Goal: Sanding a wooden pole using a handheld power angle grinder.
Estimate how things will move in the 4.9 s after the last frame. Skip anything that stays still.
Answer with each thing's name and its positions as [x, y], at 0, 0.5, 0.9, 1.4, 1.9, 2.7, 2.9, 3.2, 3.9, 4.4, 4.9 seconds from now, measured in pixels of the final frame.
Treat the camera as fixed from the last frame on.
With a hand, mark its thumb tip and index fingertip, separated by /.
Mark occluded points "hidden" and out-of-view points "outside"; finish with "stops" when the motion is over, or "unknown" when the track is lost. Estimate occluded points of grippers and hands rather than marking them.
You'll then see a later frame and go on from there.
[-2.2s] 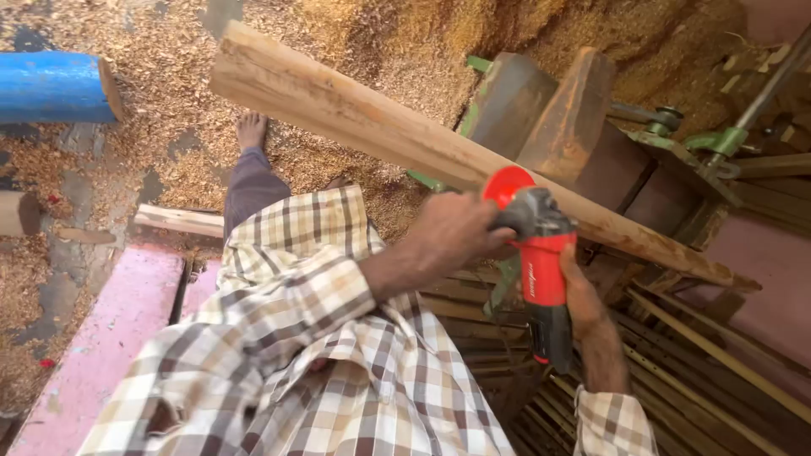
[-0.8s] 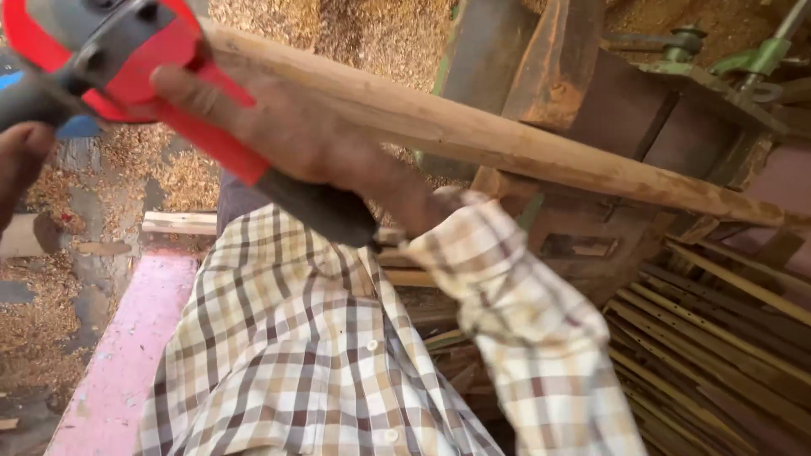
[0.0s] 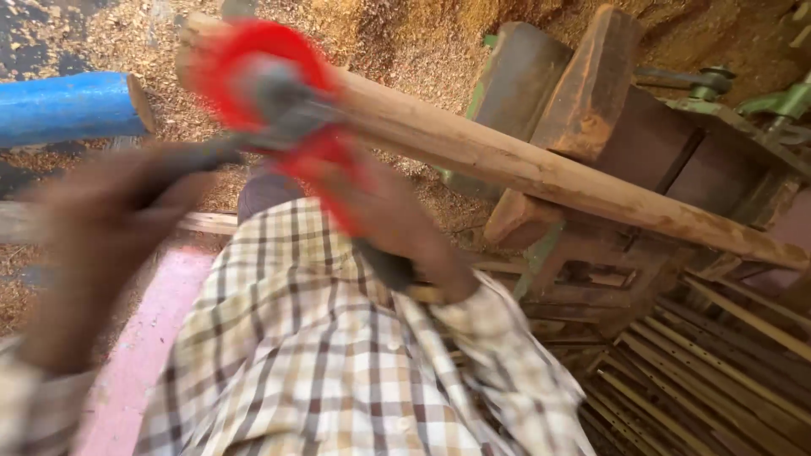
red and black angle grinder: [317, 149] [419, 163] [365, 123] [393, 116] [328, 107] [337, 179] [325, 176] [262, 171] [564, 258] [388, 164] [581, 254]
left hand: [223, 177]/[223, 146] [337, 173]/[318, 162] [266, 122]/[241, 141] [267, 133]/[244, 81] [222, 118]/[190, 122] [257, 208]/[233, 178] [242, 210]/[224, 184] [203, 226]/[161, 189] [518, 249]/[503, 221] [312, 206]/[301, 176] [541, 238]/[524, 226]
right hand: [320, 159]/[296, 125] [396, 118]/[360, 122] [408, 86]/[386, 136] [455, 89]/[432, 146] [386, 71]/[370, 130] [369, 174]/[356, 200] [346, 181]/[351, 180] [265, 198]/[285, 153] [587, 259]/[541, 258] [410, 181]/[393, 143] [605, 246]/[568, 249]

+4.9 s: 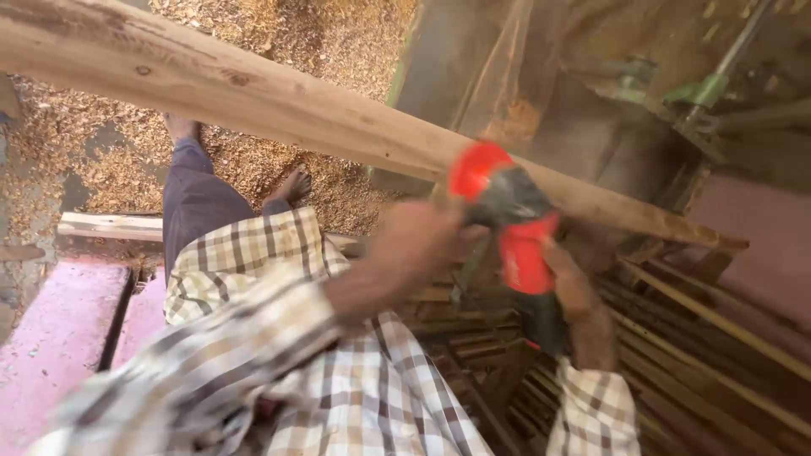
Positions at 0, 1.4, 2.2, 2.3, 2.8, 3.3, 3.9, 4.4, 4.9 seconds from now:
red and black angle grinder: [522, 243] [317, 169] [450, 230] [335, 209] [530, 267] [419, 222] [595, 266] [524, 237] [599, 235]
long wooden pole: [412, 146] [412, 146] [412, 146] [412, 146] [412, 146] [412, 146] [470, 163] [418, 120] [447, 145]
left hand: [480, 230]/[464, 218] [215, 217]/[226, 214] [372, 244]/[388, 224] [257, 239]/[250, 211] [512, 258]/[499, 225] [364, 231]/[361, 198] [227, 145]/[247, 55] [87, 14]/outside [183, 90]/[141, 53]
right hand: [545, 233]/[510, 238] [371, 231]/[369, 184] [462, 268]/[452, 222] [364, 267]/[374, 205] [524, 275]/[516, 255] [415, 271]/[444, 214] [591, 268]/[577, 263] [504, 263]/[507, 242] [596, 235]/[582, 234]

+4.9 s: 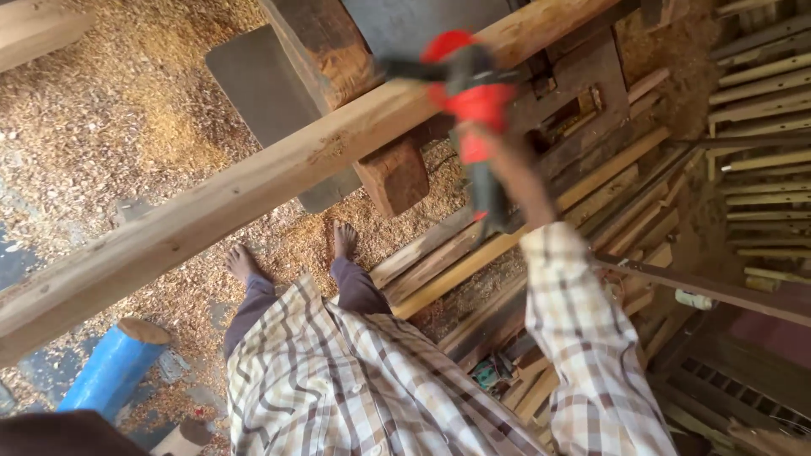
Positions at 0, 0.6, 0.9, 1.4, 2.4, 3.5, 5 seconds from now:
red and black angle grinder: [479, 117] [394, 199] [486, 142] [176, 253] [116, 344] [25, 387] [336, 217]
left hand: [4, 371]/outside [327, 231]/[319, 211] [437, 133]/[418, 129] [123, 333]/[115, 322] unknown
right hand: [468, 123]/[470, 127] [392, 231]/[398, 229] [484, 150]/[480, 148] [193, 285]/[215, 249] [148, 370]/[163, 311] [14, 431]/[68, 368] [361, 199]/[363, 210]

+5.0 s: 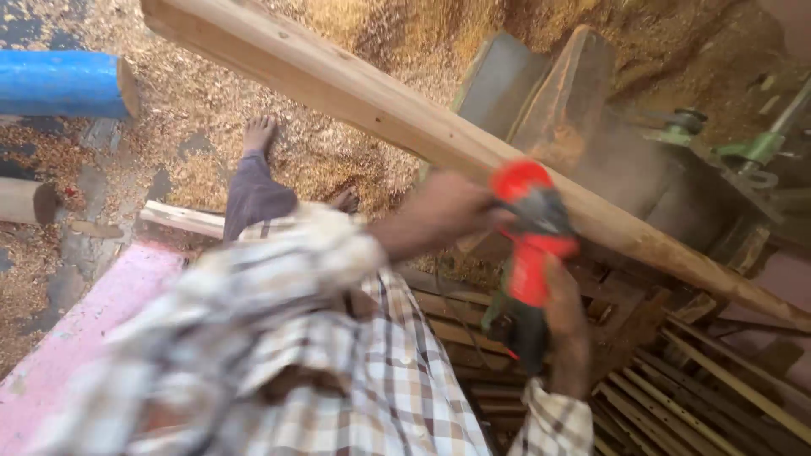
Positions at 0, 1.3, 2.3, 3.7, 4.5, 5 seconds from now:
red and black angle grinder: [535, 251] [529, 245] [626, 314] [556, 239] [664, 327] [412, 170]
left hand: [510, 221]/[498, 212] [503, 224]/[486, 209] [620, 295]/[606, 270] [513, 218]/[515, 197] [682, 296]/[654, 269] [316, 168]/[311, 155]
right hand: [553, 256]/[524, 255] [479, 247]/[462, 236] [624, 324]/[599, 308] [545, 254]/[535, 233] [647, 322]/[633, 315] [446, 240]/[471, 184]

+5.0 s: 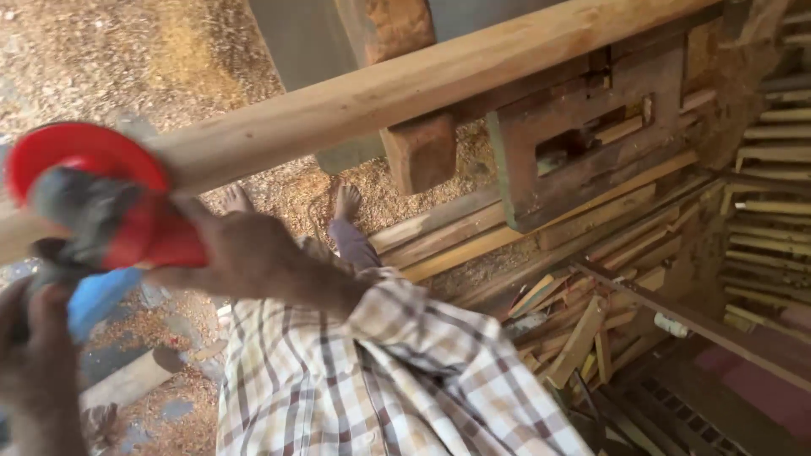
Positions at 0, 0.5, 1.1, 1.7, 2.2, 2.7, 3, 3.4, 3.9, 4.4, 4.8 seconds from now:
red and black angle grinder: [137, 228] [593, 83] [409, 145] outside [309, 198] outside [13, 256] [402, 175] [22, 308] [402, 184] [194, 223]
long wooden pole: [367, 100] [349, 97] [314, 117] [408, 85] stops
left hand: [76, 294]/[67, 287] [148, 227]/[86, 182] [111, 266]/[44, 186] outside [253, 201]/[257, 179] outside outside [353, 161]/[345, 154] [22, 361]/outside [355, 195]/[348, 182] [147, 268]/[144, 250]
right hand: [168, 278]/[181, 197] [589, 83]/[577, 91] [400, 159]/[407, 142] outside/[34, 270] [315, 198]/[322, 206] outside [7, 286]/[46, 245] [411, 162]/[403, 166] [28, 352]/[47, 278] [420, 190]/[413, 180] [195, 255]/[200, 216]

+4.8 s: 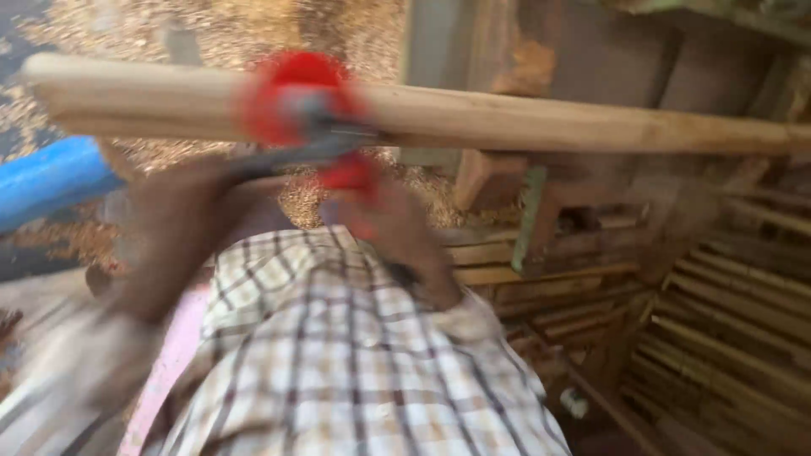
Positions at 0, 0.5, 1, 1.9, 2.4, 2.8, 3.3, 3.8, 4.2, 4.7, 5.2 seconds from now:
red and black angle grinder: [340, 165] [546, 174] [448, 147] [571, 215] [109, 166] [389, 182] [151, 133] [105, 169] [80, 198] outside [45, 143]
left hand: [273, 186]/[272, 167] [517, 169]/[484, 158] [393, 163]/[368, 153] [491, 196]/[485, 180] [73, 220]/[46, 225] [340, 175]/[302, 164] [87, 168]/[68, 186] [2, 203]/outside [3, 229]/outside outside [6, 109]/outside
right hand: [346, 196]/[345, 160] [556, 178]/[526, 177] [449, 168]/[436, 167] [421, 198]/[408, 184] [128, 209]/[165, 143] [403, 176]/[384, 181] [178, 135]/[198, 136] [168, 189]/[187, 172] [85, 256]/[125, 207] outside/[24, 174] [7, 172]/[55, 145]

